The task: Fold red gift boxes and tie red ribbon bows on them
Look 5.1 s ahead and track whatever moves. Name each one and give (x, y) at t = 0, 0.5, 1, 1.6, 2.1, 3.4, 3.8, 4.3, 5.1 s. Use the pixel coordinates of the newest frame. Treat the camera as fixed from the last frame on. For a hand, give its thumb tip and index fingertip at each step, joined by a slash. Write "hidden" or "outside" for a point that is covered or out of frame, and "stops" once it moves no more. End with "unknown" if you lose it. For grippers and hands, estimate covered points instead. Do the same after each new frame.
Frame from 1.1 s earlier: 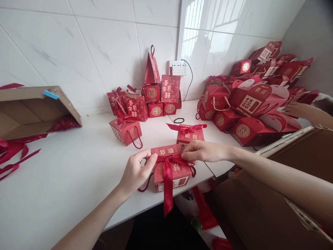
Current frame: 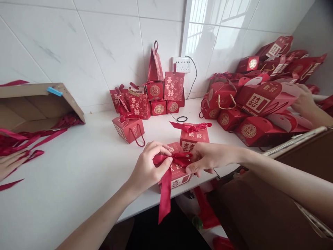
red gift box with satin ribbon: (172, 167) (172, 172) (175, 177) (170, 196) (167, 175) (167, 176) (167, 177) (167, 177) (171, 182)
left hand: (169, 157)/(170, 158) (167, 157)/(170, 154) (150, 182)/(167, 179) (161, 52)/(160, 77) (169, 157)/(153, 156) (155, 153)/(157, 160) (155, 153)/(157, 159) (154, 154)/(155, 159) (166, 172)/(168, 160)
right hand: (184, 174)/(199, 179) (225, 102)/(247, 118) (204, 69)/(190, 91) (164, 76)/(173, 53) (170, 149)/(164, 152) (171, 158)/(168, 159) (172, 159)/(171, 159) (182, 174)/(193, 161) (197, 125)/(180, 108)

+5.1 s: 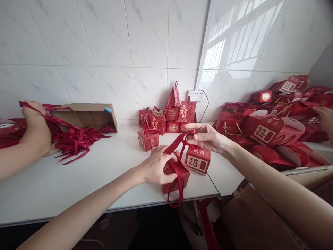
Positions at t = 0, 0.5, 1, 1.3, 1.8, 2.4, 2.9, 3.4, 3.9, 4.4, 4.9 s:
red gift box with satin ribbon: (175, 176) (172, 172) (171, 173) (172, 175) (171, 174) (168, 175) (168, 175) (168, 176) (168, 176) (163, 177) (161, 175)
left hand: (173, 172)/(175, 164) (155, 135)/(159, 138) (153, 121)/(153, 122) (147, 141)/(146, 141) (140, 134)/(129, 145) (158, 115)/(158, 112) (163, 98)/(161, 104) (176, 106)/(174, 112) (175, 106)/(173, 114) (168, 100)/(169, 110) (173, 110)/(171, 120)
right hand: (194, 138)/(185, 127) (204, 121)/(202, 115) (189, 111)/(188, 102) (200, 102)/(204, 108) (219, 90)/(218, 99) (175, 114)/(181, 121) (166, 108)/(171, 112) (169, 107)/(176, 105) (167, 109)/(174, 112) (165, 127)/(166, 127) (168, 121)/(170, 117)

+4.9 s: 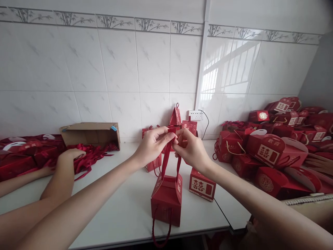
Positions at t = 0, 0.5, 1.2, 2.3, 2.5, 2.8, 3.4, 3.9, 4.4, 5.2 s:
red gift box with satin ribbon: (166, 201) (167, 202) (168, 199) (169, 196) (169, 197) (170, 197) (175, 203) (181, 212) stops
left hand: (177, 134)/(175, 142) (169, 130)/(172, 137) (135, 169)/(133, 175) (161, 184)/(151, 194) (160, 186)/(151, 196) (159, 188)/(151, 198) (162, 198)/(154, 211) (166, 191)/(162, 198) (176, 182)/(179, 190) (180, 190)/(172, 198)
right hand: (172, 143)/(174, 139) (176, 134)/(175, 134) (229, 195)/(225, 194) (181, 193)/(188, 194) (183, 193)/(188, 191) (184, 190)/(194, 192) (184, 182)/(188, 188) (175, 188)/(171, 188) (177, 191)/(175, 193) (177, 187)/(184, 183)

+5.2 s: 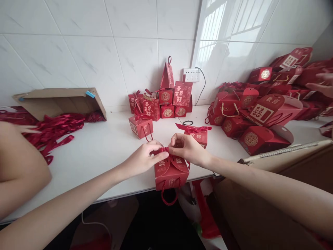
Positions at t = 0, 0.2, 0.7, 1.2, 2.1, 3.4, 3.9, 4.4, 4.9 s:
left hand: (169, 154)/(161, 161) (169, 150)/(166, 161) (165, 148)/(165, 159) (165, 148)/(166, 158) (163, 149)/(161, 160) (157, 161)/(155, 165) (158, 158)/(149, 167) (161, 163)/(155, 164) (161, 162)/(171, 159)
right hand: (165, 151)/(173, 147) (166, 151)/(171, 149) (171, 154)/(173, 157) (171, 156)/(172, 156) (179, 161)/(184, 165) (173, 163)/(187, 172) (178, 167)/(191, 166) (166, 161)/(170, 157) (168, 152)/(170, 153)

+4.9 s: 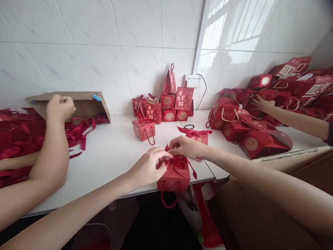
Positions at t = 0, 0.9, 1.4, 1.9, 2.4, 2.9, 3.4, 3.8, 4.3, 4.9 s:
left hand: (163, 163)/(173, 160) (171, 158)/(172, 158) (172, 158)/(171, 161) (171, 155)/(171, 159) (170, 157)/(169, 160) (172, 157)/(170, 161) (164, 160)/(151, 168) (165, 161)/(154, 167) (162, 163)/(152, 168) (159, 157)/(154, 144)
right hand: (170, 154)/(172, 155) (183, 164)/(195, 161) (182, 136)/(177, 133) (178, 162)/(177, 162) (178, 165)/(183, 166) (175, 168)/(185, 166) (176, 163)/(194, 165) (180, 169)/(193, 164) (183, 170)/(195, 165) (183, 164)/(185, 165)

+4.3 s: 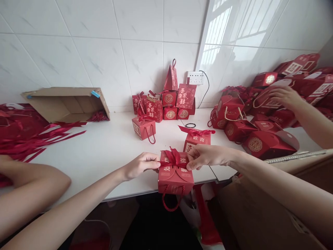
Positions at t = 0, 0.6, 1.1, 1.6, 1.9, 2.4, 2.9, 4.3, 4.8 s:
red gift box with satin ribbon: (175, 173) (170, 172) (159, 174) (165, 168) stops
left hand: (162, 163)/(152, 168) (160, 157)/(154, 143) (161, 164)/(159, 150) (161, 154)/(161, 149) (156, 154)/(155, 155) (157, 152)/(154, 151) (153, 156)/(154, 155) (167, 147)/(159, 155) (160, 150)/(162, 152)
right hand: (185, 171)/(197, 166) (185, 165)/(187, 166) (175, 163)/(178, 165) (174, 180)/(171, 169) (168, 182)/(169, 182) (173, 172)/(169, 160) (175, 176)/(165, 166) stops

